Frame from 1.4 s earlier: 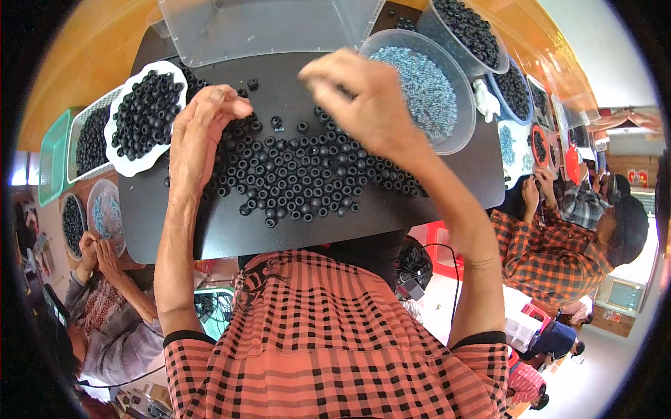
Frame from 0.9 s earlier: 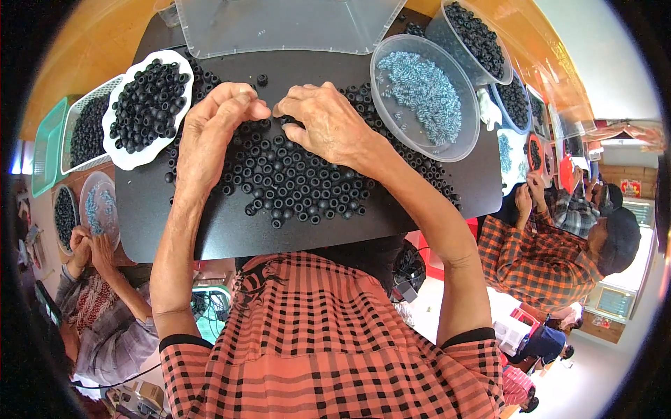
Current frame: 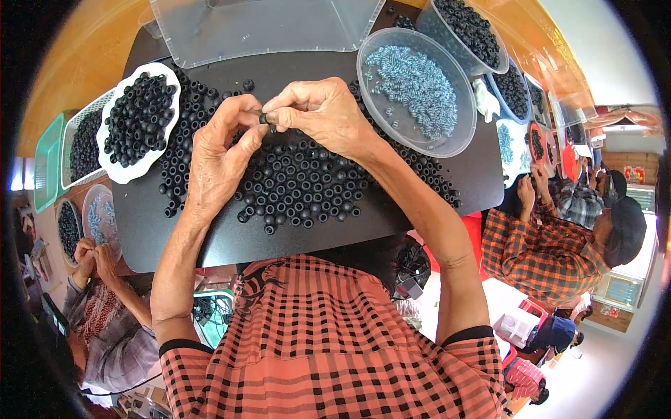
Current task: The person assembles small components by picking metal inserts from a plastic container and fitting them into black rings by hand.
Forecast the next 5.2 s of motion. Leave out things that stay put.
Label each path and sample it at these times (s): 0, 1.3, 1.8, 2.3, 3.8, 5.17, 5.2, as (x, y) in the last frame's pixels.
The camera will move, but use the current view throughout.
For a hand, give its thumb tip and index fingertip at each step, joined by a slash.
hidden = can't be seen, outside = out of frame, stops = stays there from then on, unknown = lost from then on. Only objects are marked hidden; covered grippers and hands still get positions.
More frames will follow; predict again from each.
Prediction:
black ring: (264, 118) (254, 116) (247, 111) (248, 112) (232, 98) (217, 88) (217, 89)
left hand: (262, 131)/(262, 110) (251, 120)/(256, 108) (245, 120)/(250, 105) (243, 118)/(252, 109) (225, 102)/(234, 92) (212, 92)/(220, 83) (212, 93)/(220, 84)
right hand: (272, 117)/(268, 113) (271, 116)/(264, 109) (277, 118)/(270, 110) (279, 117)/(271, 108) (279, 114)/(273, 106) (291, 119)/(285, 109) (291, 120)/(286, 110)

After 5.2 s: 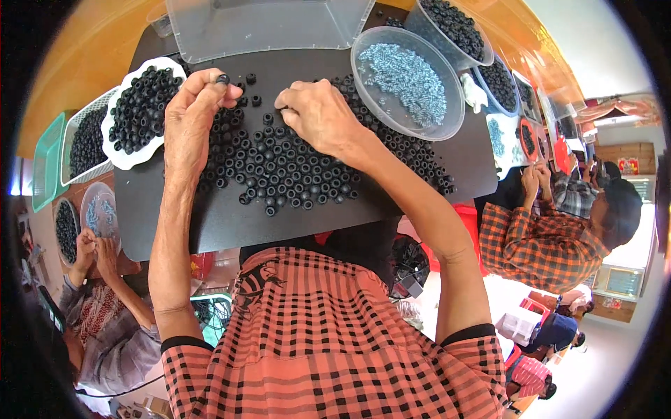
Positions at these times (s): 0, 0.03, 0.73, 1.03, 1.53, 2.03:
black ring: (222, 80) (222, 80) (255, 98) (253, 99) (254, 101) (259, 105)
left hand: (217, 83)/(225, 75) (217, 83)/(225, 76) (250, 102)/(260, 96) (249, 103)/(258, 97) (251, 104)/(260, 101) (256, 109)/(263, 105)
right hand: (290, 110)/(284, 101) (290, 111)/(285, 103) (268, 93)/(261, 89) (274, 106)/(270, 98) (274, 105)/(267, 97) (271, 97)/(264, 94)

